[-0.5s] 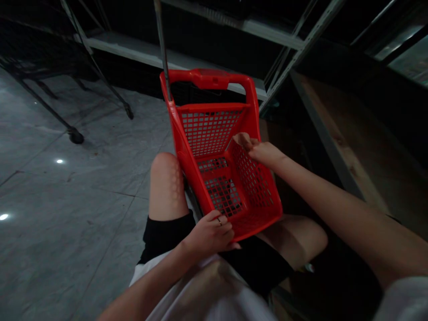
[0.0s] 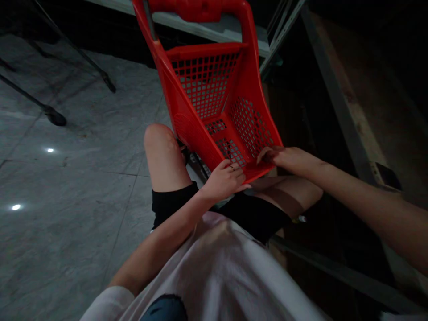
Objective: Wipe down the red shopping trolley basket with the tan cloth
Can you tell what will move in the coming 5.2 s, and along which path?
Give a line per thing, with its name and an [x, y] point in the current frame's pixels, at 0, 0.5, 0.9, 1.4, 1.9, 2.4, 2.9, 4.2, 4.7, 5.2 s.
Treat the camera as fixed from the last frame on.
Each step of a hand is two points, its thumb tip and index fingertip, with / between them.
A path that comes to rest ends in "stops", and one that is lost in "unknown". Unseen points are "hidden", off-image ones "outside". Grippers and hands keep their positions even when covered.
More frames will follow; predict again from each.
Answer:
red shopping trolley: [215, 111] [210, 102] [209, 95] [221, 102] [228, 93] [229, 84] [226, 96] [228, 90] [238, 80] [247, 82]
tan cloth: hidden [258, 140] [255, 141] [237, 152] [240, 121] [241, 113] [227, 113] [159, 44] [196, 62] [230, 86]
left hand: [252, 186]/[238, 180] [250, 170]/[244, 165] [239, 161]/[243, 159] [223, 139]/[214, 130] [235, 135]/[233, 122] [231, 111]/[240, 101] [227, 116]/[232, 106] [151, 66]/[163, 59] [199, 72]/[199, 59] [224, 94]/[228, 84]

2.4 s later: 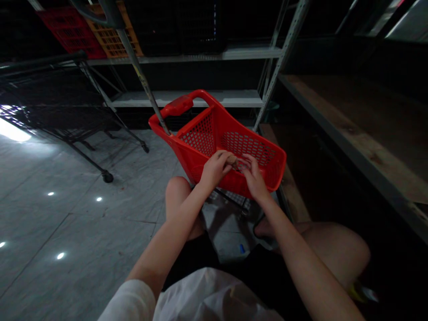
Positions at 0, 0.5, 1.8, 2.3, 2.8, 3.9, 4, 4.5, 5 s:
red shopping trolley: [219, 144] [222, 150] [225, 144] [226, 141] [232, 142] [250, 150] stops
tan cloth: [234, 163] [223, 164] [169, 133] [192, 139] [215, 150] [227, 143] [230, 142] [239, 144] [233, 134]
left hand: [226, 162]/[231, 154] [224, 166]/[227, 158] [164, 146]/[172, 139] [194, 144]/[194, 136] [211, 157]/[214, 148] [218, 141]/[226, 134] [225, 140]/[233, 130] [232, 142]/[239, 135] [252, 143]/[262, 136]
right hand: [242, 166]/[243, 156] [244, 174]/[242, 170] [242, 151]/[239, 155] [221, 139]/[215, 140] [252, 140]/[247, 150] [286, 143]/[284, 153] [282, 142]/[278, 152] [279, 147]/[275, 155] [278, 147]/[273, 153]

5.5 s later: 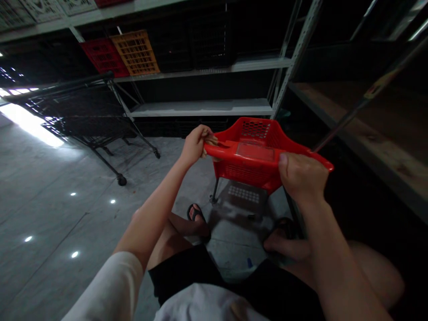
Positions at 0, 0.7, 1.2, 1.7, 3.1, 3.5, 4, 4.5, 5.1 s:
red shopping trolley: [254, 156] [258, 156] [266, 159] [259, 156] [258, 155] [252, 160] [257, 163] [254, 160] [258, 161]
tan cloth: [211, 143] [251, 150] [252, 155] [261, 154] [242, 162] [268, 182] [238, 168] [289, 191] [234, 163]
left hand: [200, 139]/[212, 136] [307, 149]/[305, 151] [250, 156]/[257, 148] [260, 178]/[271, 167] [238, 154]/[237, 159] [273, 193]/[282, 184] [240, 163]/[236, 164] [286, 193]/[288, 182] [233, 162]/[232, 163]
right hand: [281, 157]/[277, 163] [331, 160]/[320, 172] [316, 159]/[310, 169] [315, 158]/[301, 168] [280, 159]/[278, 171] [294, 176]/[299, 198] [329, 164]/[324, 182] [312, 175]/[306, 183] [302, 162]/[306, 166]

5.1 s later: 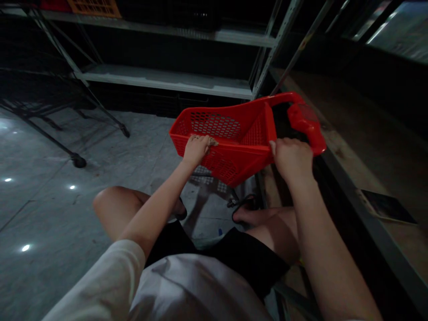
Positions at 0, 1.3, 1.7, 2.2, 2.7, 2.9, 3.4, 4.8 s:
red shopping trolley: [234, 141] [236, 139] [236, 138] [238, 137] [237, 135] [236, 134] [229, 128] [220, 128]
tan cloth: [211, 143] [201, 145] [259, 150] [195, 150] [214, 181] [194, 165] [229, 180] [212, 164]
left hand: [210, 141]/[209, 142] [213, 146]/[214, 147] [253, 154]/[256, 149] [190, 154]/[190, 153] [205, 177]/[212, 179] [190, 164]/[196, 163] [224, 183]/[229, 179] [208, 165]/[215, 164]
right hand: [272, 142]/[274, 146] [274, 150]/[269, 144] [275, 151]/[272, 148] [270, 139]/[272, 143] [236, 164]/[240, 175] [240, 162]/[245, 173] [228, 162]/[231, 172] [243, 164]/[244, 172]

